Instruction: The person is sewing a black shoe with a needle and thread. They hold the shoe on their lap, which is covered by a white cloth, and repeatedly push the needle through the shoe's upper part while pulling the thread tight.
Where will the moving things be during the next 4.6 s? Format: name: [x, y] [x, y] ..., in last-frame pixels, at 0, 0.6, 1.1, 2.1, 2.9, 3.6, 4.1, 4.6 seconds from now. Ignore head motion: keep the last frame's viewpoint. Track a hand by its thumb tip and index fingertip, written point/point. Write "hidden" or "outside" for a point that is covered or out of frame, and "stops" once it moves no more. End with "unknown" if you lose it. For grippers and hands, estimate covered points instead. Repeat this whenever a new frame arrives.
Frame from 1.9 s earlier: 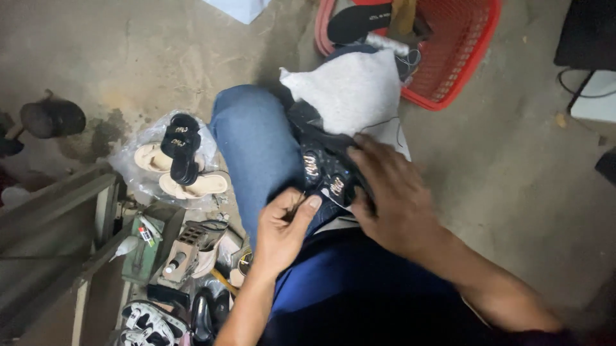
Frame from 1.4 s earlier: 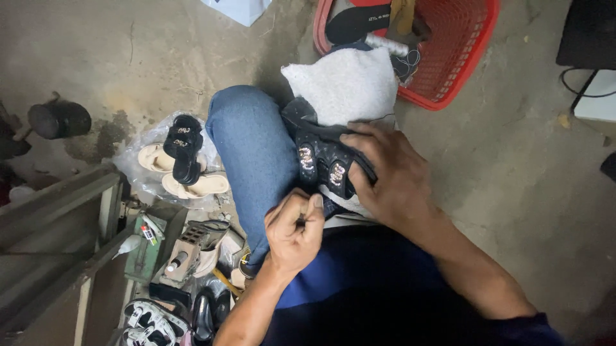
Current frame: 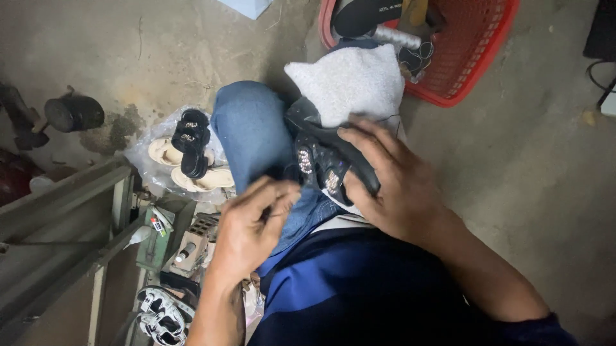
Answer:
black sandal with metal logos: [329, 159] [313, 180] [313, 180] [328, 176] [343, 148] [338, 150] stops
sewing awl needle: [268, 211] [249, 246] [232, 262] hidden [250, 208] [317, 199] [319, 180] [320, 186]
black thread: [292, 173] [390, 144] [378, 144] stops
left hand: [294, 200]/[300, 191] [275, 242]/[278, 237] [230, 255]/[240, 263] [321, 210]/[328, 200] [261, 213]/[250, 188] [331, 204]/[340, 176] [331, 189]/[340, 160] [332, 192]/[337, 161]
right hand: [349, 179]/[346, 131] [475, 143]/[460, 135] [353, 171]/[352, 146] [354, 238]/[397, 231] [389, 136]/[382, 112] [393, 134]/[384, 117] [392, 133]/[383, 117] [385, 137]/[377, 118]

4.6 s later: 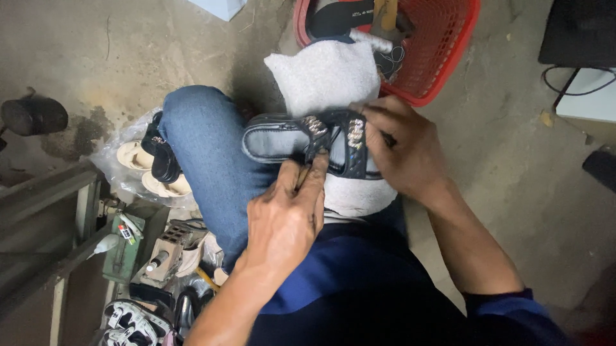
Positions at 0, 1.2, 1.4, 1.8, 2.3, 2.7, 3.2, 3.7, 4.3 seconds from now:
black sandal with metal logos: [316, 142] [321, 139] [354, 120] [345, 123] [351, 121] [343, 134] [277, 171] [306, 162] [316, 162]
sewing awl needle: [302, 177] [283, 149] [286, 145] [293, 146] [275, 155] [259, 162] [282, 153] [306, 143] [318, 157]
black thread: [359, 139] [359, 139] [359, 139] [359, 139] [359, 139] [359, 139] [359, 139] [315, 138] [347, 123]
left hand: [315, 184]/[319, 151] [270, 163]/[288, 143] [273, 160]/[288, 141] [280, 161]/[295, 139] [284, 158]/[297, 140] [276, 156]/[281, 145] [239, 171]/[240, 165] [260, 157]/[266, 152] [285, 177]/[294, 174]
right hand: [365, 128]/[357, 110] [285, 199]/[320, 143] [310, 185]/[338, 134] [309, 191]/[338, 135] [314, 191]/[337, 137] [299, 194]/[332, 144] [410, 104]/[422, 95] [338, 135]/[327, 129] [359, 137]/[359, 141]

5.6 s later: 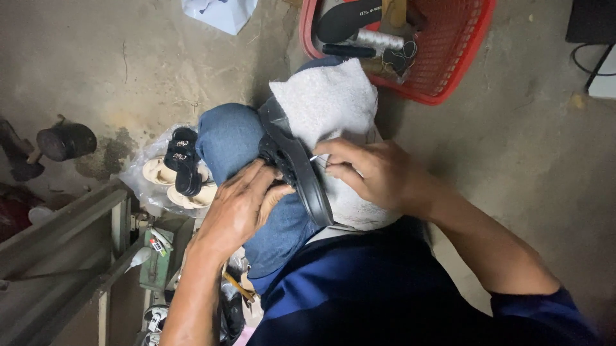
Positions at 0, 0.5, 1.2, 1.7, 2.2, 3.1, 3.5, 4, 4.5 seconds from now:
black sandal with metal logos: [298, 165] [296, 166] [293, 169] [291, 168] [298, 171] [292, 173] [296, 168] [291, 167] [321, 143]
sewing awl needle: [310, 160] [310, 163] [303, 166] hidden hidden [207, 228] [244, 196] [256, 194] [277, 209]
black thread: [325, 154] [322, 159] [318, 163] [358, 146] [370, 139] [372, 133] [278, 159] [367, 125] [344, 140]
left hand: [292, 189]/[280, 181] [292, 192]/[279, 182] [288, 194]/[272, 187] [286, 194]/[268, 194] [290, 200]/[271, 196] [242, 216]/[222, 225] [260, 201]/[236, 210] [267, 190]/[256, 174] [300, 194]/[288, 211]
right hand: [331, 170]/[314, 149] [334, 175]/[314, 169] [337, 174]/[313, 169] [326, 173]/[296, 168] [332, 179]/[307, 174] [319, 190]/[306, 157] [365, 209]/[348, 199] [287, 227]/[289, 147] [342, 172]/[348, 130]

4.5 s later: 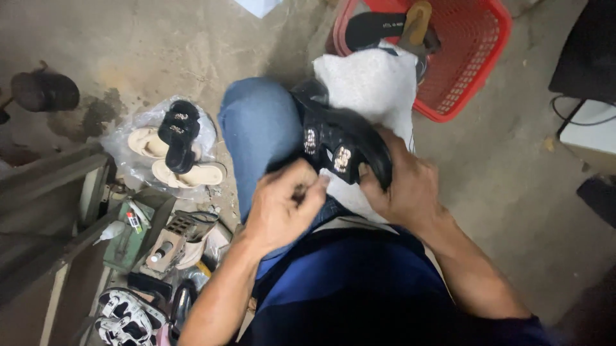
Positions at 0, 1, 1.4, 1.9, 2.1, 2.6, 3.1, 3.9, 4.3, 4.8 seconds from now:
black sandal with metal logos: [342, 139] [348, 142] [344, 143] [338, 141] [339, 140] [331, 139] [327, 148] [327, 148] [325, 141] [339, 139]
sewing awl needle: [300, 193] [329, 156] [316, 158] [306, 156] [311, 156] [318, 162] [237, 173] [246, 166] [250, 163] [289, 149]
black thread: [365, 139] [318, 158] [310, 158] [305, 155] [312, 160] [316, 162] [275, 161] [401, 176] [277, 124] hidden
left hand: [326, 182]/[311, 197] [311, 144]/[313, 134] [313, 152]/[317, 139] [302, 145]/[302, 141] [309, 148]/[310, 139] [310, 143]/[310, 145] [233, 187]/[240, 191] [265, 175]/[267, 175] [262, 167]/[253, 140] [302, 189]/[312, 169]
right hand: [363, 169]/[376, 130] [362, 164]/[376, 115] [362, 159]/[375, 117] [354, 159]/[373, 115] [352, 159]/[371, 115] [346, 161]/[365, 116] [380, 159]/[362, 142] [524, 185]/[505, 194] [349, 181]/[338, 144] [333, 183]/[384, 125]

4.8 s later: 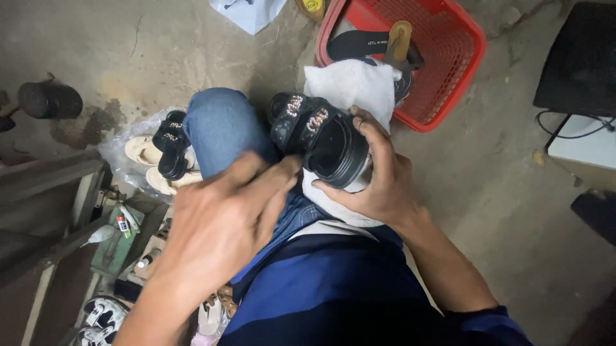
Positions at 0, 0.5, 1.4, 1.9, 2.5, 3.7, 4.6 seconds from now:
black sandal with metal logos: [321, 137] [341, 142] [342, 141] [341, 132] [341, 133] [351, 127] [320, 150]
sewing awl needle: [272, 146] [320, 125] [329, 124] [327, 131] [303, 143] [311, 133] [282, 137]
left hand: [279, 179]/[289, 160] [293, 133]/[307, 127] [297, 143]/[312, 125] [310, 147]/[316, 129] [283, 169]/[294, 148] [290, 146]/[311, 129] [283, 147]/[281, 139]
right hand: [317, 182]/[360, 123] [341, 188]/[382, 125] [343, 186]/[382, 124] [361, 172]/[389, 114] [337, 165]/[361, 128] [352, 156]/[362, 127] [324, 192]/[338, 144]

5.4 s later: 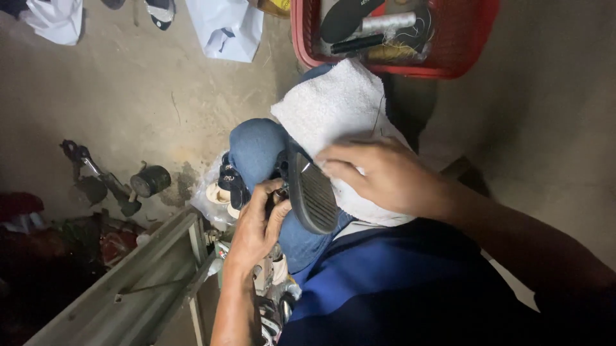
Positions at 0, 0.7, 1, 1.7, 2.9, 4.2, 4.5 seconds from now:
black sandal with metal logos: [308, 190] [316, 191] [317, 194] [313, 190] [297, 207] [282, 206] [308, 194]
sewing awl needle: [291, 183] [281, 203] [278, 196] [274, 197] [261, 241] hidden [282, 241]
black thread: [377, 120] [384, 126] [383, 125] [379, 124] [335, 163] [343, 157] hidden
left hand: [289, 200]/[283, 184] [301, 201]/[281, 192] [299, 201]/[281, 168] [288, 195]/[271, 170] [279, 228]/[271, 219] [297, 246]/[306, 236] [298, 228]/[292, 217]
right hand: [328, 173]/[317, 172] [327, 187]/[329, 201] [333, 190]/[328, 195] [321, 178]/[319, 194] [347, 194]/[325, 170] [296, 242]/[286, 231] [331, 210]/[324, 204]

